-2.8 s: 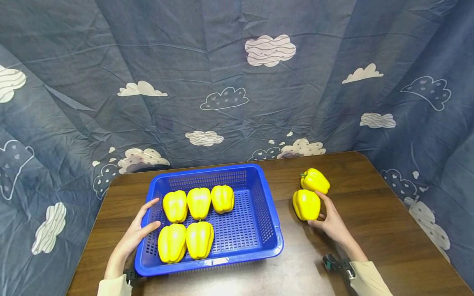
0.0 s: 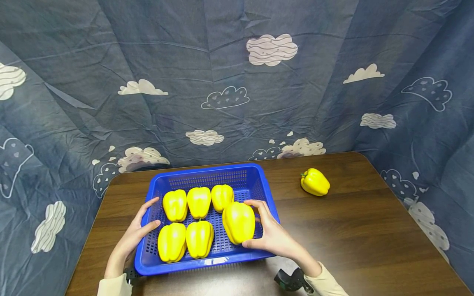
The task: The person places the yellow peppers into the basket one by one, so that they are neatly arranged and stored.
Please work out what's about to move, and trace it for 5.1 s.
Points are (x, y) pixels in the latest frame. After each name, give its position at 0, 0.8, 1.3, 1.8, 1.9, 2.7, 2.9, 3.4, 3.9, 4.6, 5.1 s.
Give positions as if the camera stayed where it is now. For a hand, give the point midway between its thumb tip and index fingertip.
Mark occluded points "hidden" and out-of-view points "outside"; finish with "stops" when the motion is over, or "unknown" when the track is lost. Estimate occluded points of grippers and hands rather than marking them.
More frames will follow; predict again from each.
yellow bell pepper: (238, 222) (227, 230) (226, 231) (227, 235) stops
right hand: (250, 222) (237, 228) (236, 229) (236, 231) (236, 231) (242, 221) (247, 216) (269, 202) (292, 195) (325, 187) (328, 190)

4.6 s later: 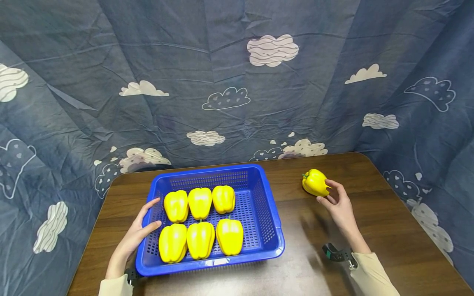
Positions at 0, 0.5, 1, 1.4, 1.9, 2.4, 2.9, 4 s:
yellow bell pepper: (315, 183) (316, 183) (314, 181) (314, 182) (314, 182) (314, 181) (311, 181) (284, 186)
right hand: (327, 188) (330, 191) (319, 195) (326, 189) (326, 182) (323, 181) (321, 180) (294, 186)

